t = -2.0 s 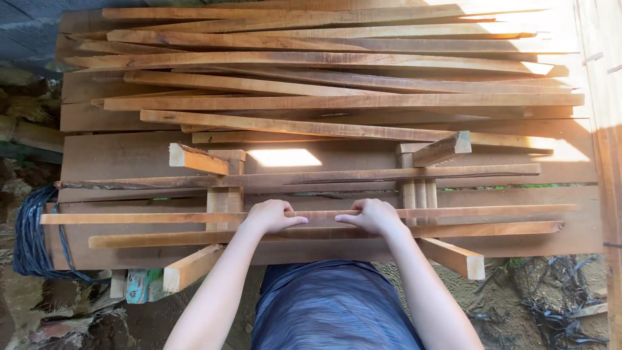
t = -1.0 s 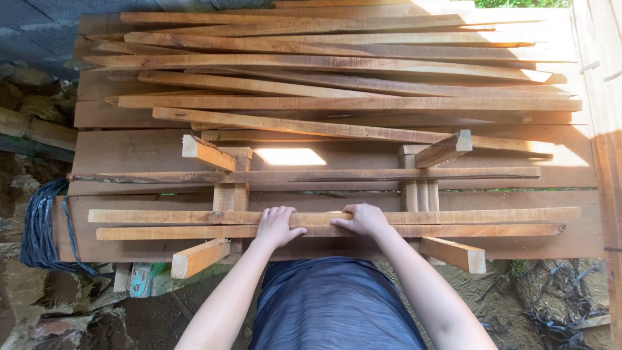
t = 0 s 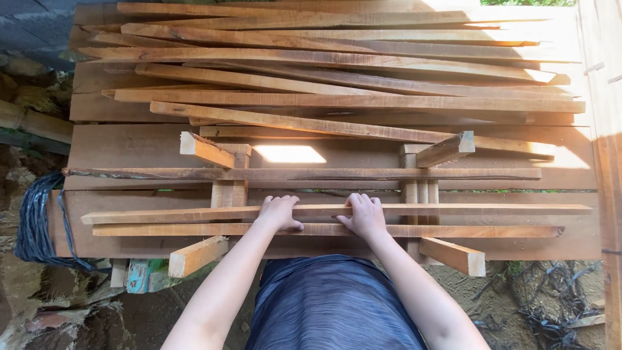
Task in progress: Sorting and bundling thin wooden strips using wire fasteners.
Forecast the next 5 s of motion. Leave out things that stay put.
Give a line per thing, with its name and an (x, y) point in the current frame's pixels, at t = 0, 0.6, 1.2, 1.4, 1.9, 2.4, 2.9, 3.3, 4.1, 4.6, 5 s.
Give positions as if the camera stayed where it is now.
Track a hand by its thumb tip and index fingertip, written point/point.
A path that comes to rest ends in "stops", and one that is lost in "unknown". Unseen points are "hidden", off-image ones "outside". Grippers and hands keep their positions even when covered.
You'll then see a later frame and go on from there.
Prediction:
pale wooden strip: (332, 210) (332, 210) (327, 209) (326, 210) (327, 215) (327, 226) stops
orange wooden strip with knotted end: (328, 229) (328, 229) (322, 223) (317, 222) (325, 201) (324, 214) (325, 212) (334, 213) stops
dark bark-edged wooden strip: (304, 174) (304, 174) (304, 174) (304, 174) (304, 174) (304, 174) (304, 174) (304, 174) (303, 167) (299, 197) (310, 197)
left hand: (301, 229)/(297, 201) (301, 223)/(295, 201) (284, 218)/(290, 198) (275, 227)/(290, 200) (301, 214)/(292, 192) (292, 236)/(289, 202) (292, 235)/(296, 203) (293, 235)/(294, 204) (301, 192)/(284, 163) (299, 228)/(280, 195) (300, 227)/(281, 195)
right hand: (340, 219)/(349, 205) (334, 218)/(343, 204) (363, 226)/(347, 201) (365, 232)/(347, 204) (347, 209)/(352, 193) (343, 233)/(353, 209) (342, 231)/(353, 208) (350, 235)/(361, 210) (336, 181)/(349, 162) (333, 203)/(343, 198) (335, 202)/(349, 200)

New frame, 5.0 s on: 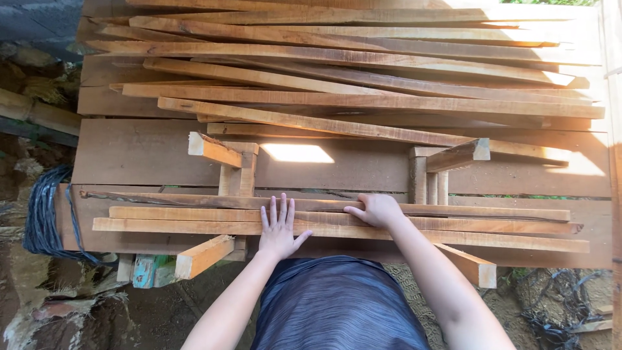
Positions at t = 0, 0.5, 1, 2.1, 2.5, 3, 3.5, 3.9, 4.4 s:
pale wooden strip: (338, 230) (338, 230) (338, 230) (338, 230) (338, 230) (338, 230) (338, 230) (337, 231) (325, 228)
dark bark-edged wooden strip: (324, 205) (323, 198) (323, 204) (328, 206) (335, 208) (342, 207) (345, 208) (341, 207) (329, 204)
left hand: (310, 233)/(292, 200) (310, 232)/(292, 199) (311, 232)/(294, 200) (305, 239)/(309, 198) (314, 242)/(318, 198) (317, 241)/(321, 197) (321, 241)/(325, 198) (318, 240)/(324, 198) (303, 237)/(310, 196)
right hand: (347, 209)/(361, 207) (344, 206)/(350, 194) (341, 208)/(348, 199) (336, 211)/(356, 210) (345, 217)/(365, 211) (353, 224)/(373, 211) (356, 221)/(374, 206) (367, 244)/(365, 199) (353, 240)/(351, 196)

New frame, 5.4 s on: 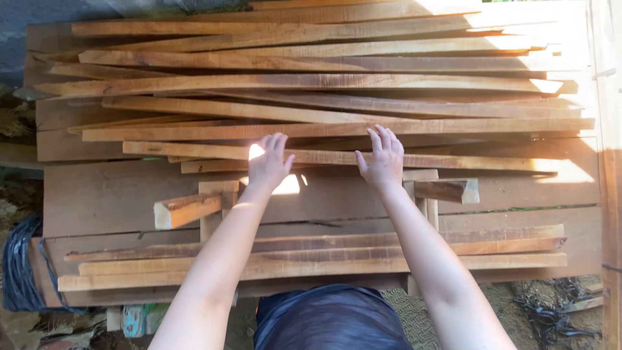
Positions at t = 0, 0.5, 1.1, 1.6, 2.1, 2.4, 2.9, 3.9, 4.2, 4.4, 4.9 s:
thick straight wooden strip: (337, 128) (322, 116) (327, 267) (331, 264) (332, 278) (336, 276) (331, 281) (336, 277) (335, 273) (336, 272) (331, 274)
left hand: (291, 158)/(286, 138) (262, 128)/(260, 107) (271, 279)/(268, 258) (280, 277)/(274, 260) (274, 292)/(273, 277) (273, 290)/(272, 273) (278, 294)/(271, 278) (307, 289)/(306, 275) (305, 285)/(304, 269) stops
right hand: (356, 154)/(369, 130) (369, 129)/(374, 107) (372, 282)/(387, 263) (357, 274)/(368, 259) (364, 288)/(366, 273) (364, 288)/(368, 273) (351, 291)/(358, 276) (317, 262)/(330, 249) (312, 266)/(331, 248) (309, 271)/(331, 252) (314, 260)/(332, 249)

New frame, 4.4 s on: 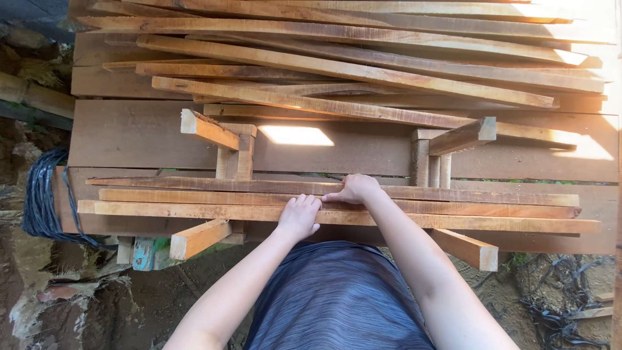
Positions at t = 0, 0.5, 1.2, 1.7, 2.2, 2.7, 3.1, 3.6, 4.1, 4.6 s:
long bowed pointed wooden strip: (334, 31) (334, 31) (334, 31) (334, 31) (334, 31) (334, 31) (334, 31) (334, 31) (329, 40) (341, 58)
left hand: (315, 227)/(315, 207) (314, 223)/(315, 208) (313, 226)/(315, 209) (310, 226)/(311, 210) (307, 227)/(307, 210) (307, 226)/(311, 193) (319, 226)/(318, 209) (338, 186)/(328, 184) (315, 49)/(312, 35) (301, 66)/(298, 58)
right hand: (321, 201)/(342, 195) (326, 194)/(344, 192) (326, 195)/(345, 192) (326, 195)/(345, 193) (327, 195)/(345, 193) (326, 197)/(346, 193) (327, 195)/(346, 191) (334, 171)/(342, 173) (388, 51)/(403, 31) (393, 67)/(400, 47)

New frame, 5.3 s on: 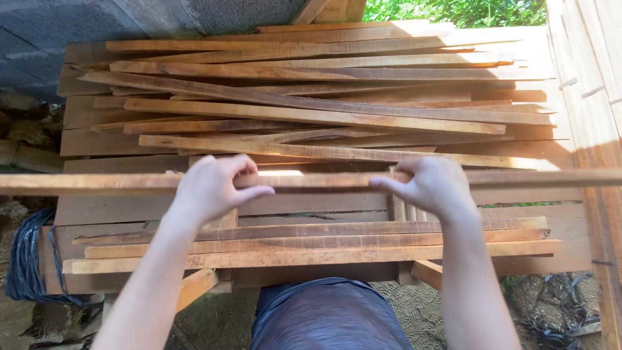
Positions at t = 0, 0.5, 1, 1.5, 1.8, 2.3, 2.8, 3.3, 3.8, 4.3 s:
long bowed pointed wooden strip: (316, 182) (308, 236) (305, 246) (304, 248) (303, 248) (301, 247) (304, 244) (309, 242) (309, 243) (309, 237)
left hand: (268, 193)/(252, 178) (286, 249)/(281, 231) (289, 254)/(283, 242) (290, 261)/(282, 243) (290, 263)/(283, 244) (291, 263)/(284, 243) (287, 265)/(281, 240) (309, 266)/(298, 228) stops
right hand: (374, 182)/(398, 182) (356, 238)/(373, 226) (359, 251)/(369, 240) (325, 260)/(329, 240) (321, 260)/(327, 242) (317, 256)/(327, 240) (326, 253)/(334, 240) (330, 254)/(336, 239) (320, 253)/(328, 240) (322, 250)/(328, 235)

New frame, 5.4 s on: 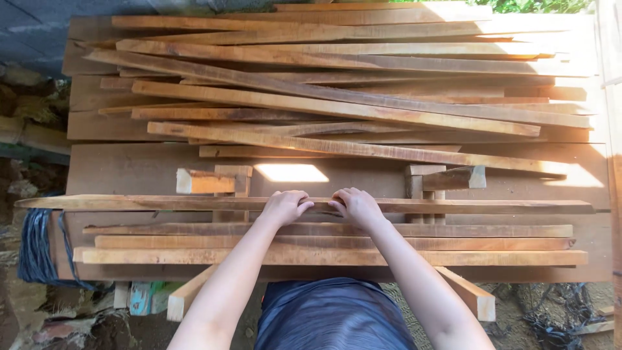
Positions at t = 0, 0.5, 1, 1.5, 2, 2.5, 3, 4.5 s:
long bowed pointed wooden strip: (311, 204) (322, 196) stops
light yellowish wooden strip: (335, 108) (335, 108) (333, 118) (330, 105) (339, 231) (341, 238) stops
left hand: (310, 204)/(307, 201) (304, 119)/(302, 106) (282, 123)/(280, 111) (279, 116)/(276, 98) (279, 245)/(280, 223) (296, 249)/(291, 227) (300, 259)/(290, 236) (302, 259)/(297, 223)
right hand: (333, 204)/(335, 199) (351, 123)/(357, 104) (362, 129)/(369, 113) (386, 120)/(394, 102) (399, 243)/(392, 224) (367, 252)/(368, 234) (366, 249)/(367, 239) (338, 252)/(349, 235)

